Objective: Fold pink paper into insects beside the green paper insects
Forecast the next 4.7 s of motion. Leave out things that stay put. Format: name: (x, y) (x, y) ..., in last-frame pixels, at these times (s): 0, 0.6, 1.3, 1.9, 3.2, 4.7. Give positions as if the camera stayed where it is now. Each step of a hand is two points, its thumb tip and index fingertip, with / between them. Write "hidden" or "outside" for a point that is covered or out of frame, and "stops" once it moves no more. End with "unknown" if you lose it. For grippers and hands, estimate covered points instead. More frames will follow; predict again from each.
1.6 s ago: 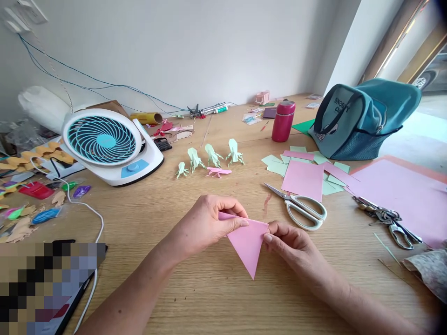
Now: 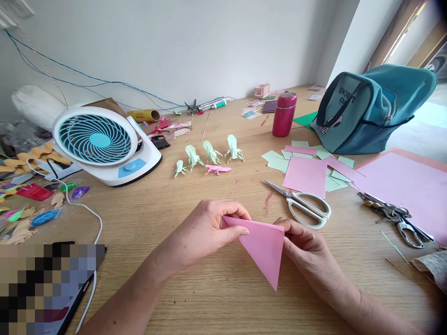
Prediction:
folded pink paper triangle: (264, 247) (266, 247) (273, 259) (282, 269) (278, 263) (274, 244)
left hand: (247, 229)/(251, 229) (254, 230)/(254, 233) (262, 233)/(267, 231) (268, 241)/(278, 243) (258, 236)/(268, 240) (264, 228)/(275, 232)
right hand: (274, 234)/(272, 243) (274, 236)/(271, 245) (271, 241)/(276, 248) (273, 248)/(279, 249) (277, 242)/(274, 249) (276, 232)/(267, 233)

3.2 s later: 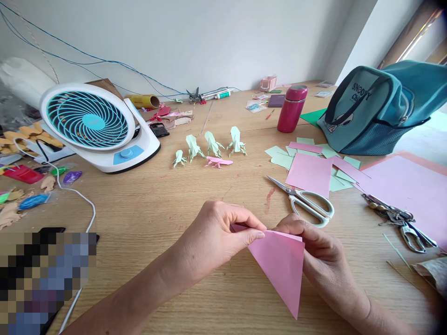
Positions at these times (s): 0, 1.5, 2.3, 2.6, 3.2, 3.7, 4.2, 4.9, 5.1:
folded pink paper triangle: (281, 262) (279, 242) (281, 242) (281, 241) (278, 238) (286, 243) (295, 243) (288, 244) (288, 244)
left hand: (261, 233)/(272, 237) (269, 225)/(281, 229) (267, 229)/(280, 230) (264, 228)/(276, 234) (262, 228)/(268, 240) (269, 235)/(273, 250) (267, 236)/(272, 254) (272, 235)/(273, 254) (271, 235)/(271, 253)
right hand: (282, 240)/(278, 247) (282, 229)/(271, 230) (278, 232)/(273, 234) (277, 231)/(275, 238) (279, 233)/(278, 231) (281, 241)/(284, 245) (283, 242)/(286, 251) stops

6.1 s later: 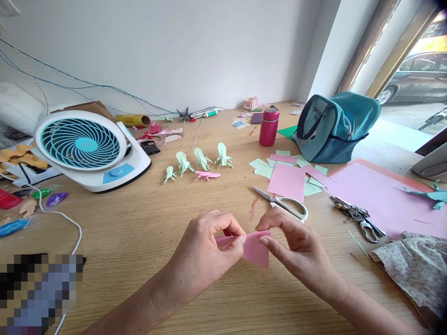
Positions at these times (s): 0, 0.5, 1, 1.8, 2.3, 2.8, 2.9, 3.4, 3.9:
folded pink paper triangle: (254, 247) (252, 246) (253, 245) (256, 239) (254, 248) (255, 237) (247, 240) (237, 243) (237, 253)
left hand: (235, 236)/(241, 247) (238, 234)/(242, 246) (228, 231)/(232, 242) (240, 228)/(243, 226) (238, 231)/(241, 242) (225, 213)/(225, 223) (226, 210)/(226, 220) (241, 221)/(229, 227) (252, 233)/(243, 241)
right hand: (260, 236)/(262, 237) (263, 233)/(269, 244) (266, 229)/(272, 242) (271, 223)/(275, 234) (262, 236)/(264, 245) (267, 225)/(270, 236) (262, 229)/(265, 240) (254, 235)/(258, 247) (247, 245)/(252, 254)

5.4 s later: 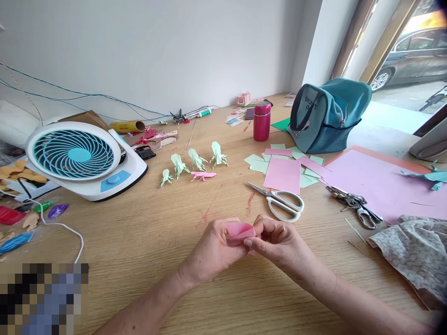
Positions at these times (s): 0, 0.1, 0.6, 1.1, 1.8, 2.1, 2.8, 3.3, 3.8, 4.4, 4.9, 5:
folded pink paper triangle: (240, 232) (240, 232) (240, 234) (242, 237) (243, 239) (245, 237) (245, 236) (232, 231) (232, 248) (235, 247) stops
left hand: (258, 244)/(240, 252) (259, 245)/(239, 251) (259, 243)/(247, 257) (259, 244)/(252, 253) (259, 249)/(255, 255) (264, 249)/(256, 253) (258, 248)/(248, 254) (251, 228)/(245, 237) (245, 221)/(238, 225) (232, 213)/(232, 207) (230, 210)/(231, 211) (231, 210)/(231, 212)
right hand: (243, 240)/(251, 245) (243, 242)/(251, 248) (248, 236)/(251, 246) (249, 238)/(261, 242) (251, 236)/(263, 242) (265, 211)/(264, 219) (255, 226)/(257, 239) (242, 239)/(258, 254) (244, 240)/(262, 254) (247, 237)/(265, 253) stops

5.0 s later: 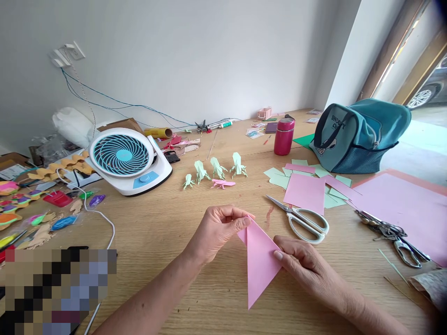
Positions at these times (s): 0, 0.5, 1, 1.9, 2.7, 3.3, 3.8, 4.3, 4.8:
folded pink paper triangle: (259, 258) (256, 256) (258, 256) (257, 238) (260, 227) (236, 213) (227, 205) stops
white-handled scissors: (299, 219) (299, 219) (299, 219) (299, 219) (299, 219) (294, 215) (281, 222) (268, 257) (265, 258)
left hand: (256, 220)/(255, 222) (253, 219)/(244, 229) (258, 224)/(249, 233) (258, 218)/(260, 231) (259, 221)/(256, 222) (236, 203)/(236, 212) (223, 197)/(225, 215) (222, 196)/(228, 207) (224, 197)/(227, 209)
right hand: (272, 248)/(290, 268) (270, 251)/(288, 273) (271, 253)/(286, 277) (274, 240)/(281, 266) (260, 270)/(282, 283) (297, 218)/(300, 215) (282, 229)/(280, 227) (281, 260)/(260, 285) (278, 263)/(260, 290)

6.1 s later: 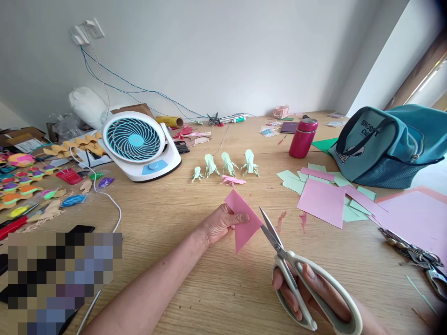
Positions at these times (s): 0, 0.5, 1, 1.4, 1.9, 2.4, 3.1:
folded pink paper triangle: (244, 220) (242, 218) (242, 219) (250, 228) (249, 228) (250, 229) (256, 237)
left hand: (251, 218)/(250, 215) (250, 216)/(249, 214) (250, 220)/(251, 216) (260, 231)/(259, 227) (260, 230)/(260, 224) (246, 209)/(246, 210) (254, 218)/(255, 218)
right hand: (298, 265)/(275, 288) (294, 266)/(279, 293) (289, 268)/(276, 292) (291, 268)/(277, 291) (289, 265)/(279, 293) stops

